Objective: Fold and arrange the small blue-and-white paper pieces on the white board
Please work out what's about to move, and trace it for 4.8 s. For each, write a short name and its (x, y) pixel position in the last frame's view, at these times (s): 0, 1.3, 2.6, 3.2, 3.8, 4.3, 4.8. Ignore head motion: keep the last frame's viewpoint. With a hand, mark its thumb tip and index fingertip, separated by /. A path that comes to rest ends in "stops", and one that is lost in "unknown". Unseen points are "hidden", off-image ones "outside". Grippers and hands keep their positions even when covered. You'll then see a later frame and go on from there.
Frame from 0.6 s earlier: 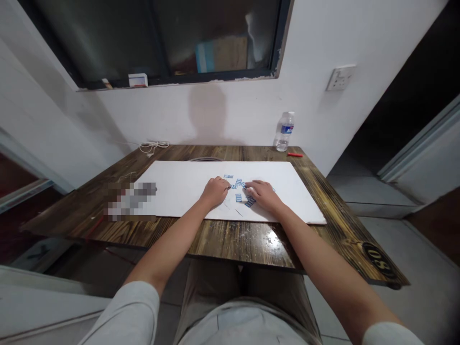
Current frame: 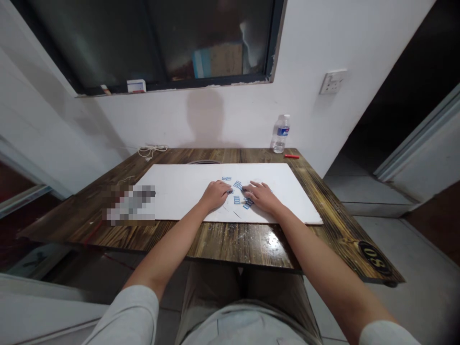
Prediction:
left hand: (227, 193)/(234, 191) (228, 191)/(226, 185) (219, 186)/(223, 186) (219, 190)/(223, 188) (220, 197)/(224, 190) (218, 199)/(225, 186) (216, 183)/(218, 180)
right hand: (246, 192)/(241, 188) (269, 186)/(263, 182) (266, 182)/(264, 183) (239, 204)/(232, 195) (234, 209)/(228, 201) (225, 216)/(221, 202) (238, 188)/(233, 184)

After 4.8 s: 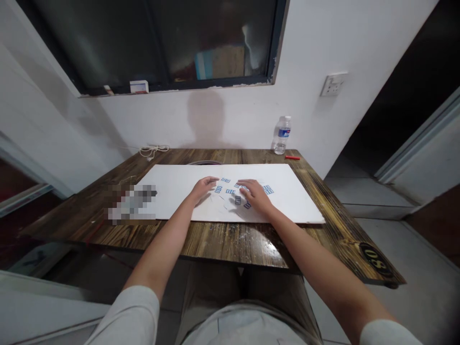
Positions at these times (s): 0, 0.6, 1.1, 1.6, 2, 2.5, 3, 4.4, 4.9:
left hand: (217, 183)/(219, 180) (228, 209)/(229, 204) (225, 212)/(225, 208) (234, 204)/(240, 198) (244, 216)/(252, 210) (246, 216)/(252, 217) (245, 210)/(252, 206) (222, 181)/(226, 180) (216, 180)/(219, 178)
right hand: (240, 189)/(234, 184) (243, 188)/(243, 190) (272, 173)/(268, 175) (254, 189)/(256, 187) (249, 196)/(251, 194) (248, 196)/(250, 194) (252, 193)/(253, 190) (260, 183)/(259, 186) (250, 192)/(246, 193)

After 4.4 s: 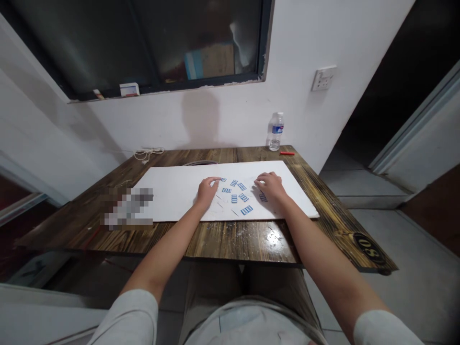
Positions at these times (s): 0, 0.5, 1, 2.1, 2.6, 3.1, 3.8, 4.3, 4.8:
blue-and-white paper piece: hidden hidden hidden (268, 183) (249, 185) (235, 193) (231, 188) stops
blue-and-white paper piece: (263, 191) (263, 191) (263, 191) (263, 191) (263, 191) (263, 191) (263, 191) (264, 191) (236, 188)
left hand: (218, 181)/(221, 179) (212, 180)/(215, 178) (214, 181)/(215, 180) (212, 179)/(212, 179) (220, 181)/(220, 181) (237, 201)/(235, 199) (231, 190)/(229, 187) (230, 188)/(228, 188) (233, 190)/(227, 192)
right hand: (255, 181)/(254, 184) (246, 190)/(242, 191) (254, 181)/(253, 181) (264, 187)/(267, 186) (250, 182)/(252, 183) (237, 193)/(238, 194) (266, 191)/(265, 187) (267, 190)/(267, 189) (237, 186)/(241, 188)

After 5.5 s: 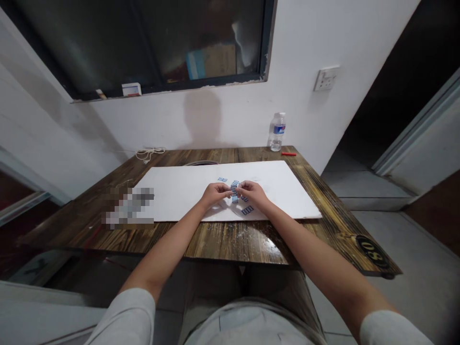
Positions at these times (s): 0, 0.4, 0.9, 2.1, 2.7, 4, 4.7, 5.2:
blue-and-white paper piece: (234, 191) (230, 187) (228, 184) (230, 188) stops
blue-and-white paper piece: (247, 210) (247, 210) (247, 210) (245, 211) hidden (236, 191) hidden hidden
left hand: (235, 194)/(231, 193) (231, 189)/(227, 188) (229, 187)/(225, 186) (230, 189)/(227, 189) stops
right hand: (234, 188)/(239, 191) (248, 187)/(251, 186) (262, 201)/(262, 197) (240, 213)/(241, 207) unknown

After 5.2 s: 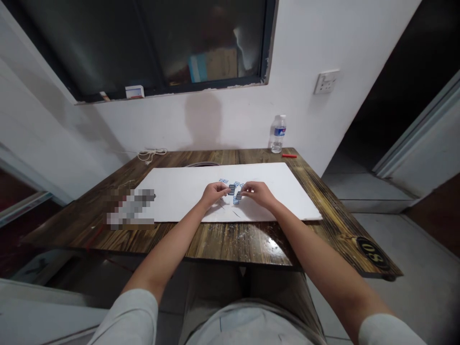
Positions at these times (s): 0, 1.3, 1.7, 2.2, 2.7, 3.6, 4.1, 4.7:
blue-and-white paper piece: (231, 190) (233, 191) (235, 193) (228, 185) (228, 184) (232, 190) (234, 192) (246, 184)
right hand: (240, 193)/(241, 194) (238, 192)/(238, 193) (235, 192)/(240, 192) (244, 193)/(241, 189) (243, 197)/(243, 193) (240, 187)/(241, 188) (236, 191)/(235, 190) (243, 183)/(245, 183)

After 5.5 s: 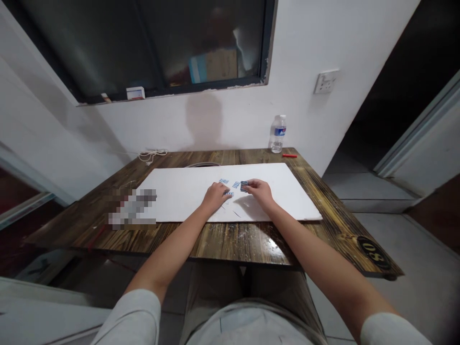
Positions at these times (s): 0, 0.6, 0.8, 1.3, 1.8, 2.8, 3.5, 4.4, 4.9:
blue-and-white paper piece: (229, 194) (228, 193) (230, 194) (230, 195) (231, 195) (228, 192) (236, 191) (230, 186) (216, 191)
left hand: (231, 196)/(230, 193) (231, 196)/(230, 196) (233, 195)/(229, 199) (230, 196)/(230, 197) (230, 195)/(229, 198) (229, 191)/(232, 190) (235, 193)/(236, 195) (226, 187)/(233, 185) (217, 193)/(220, 190)

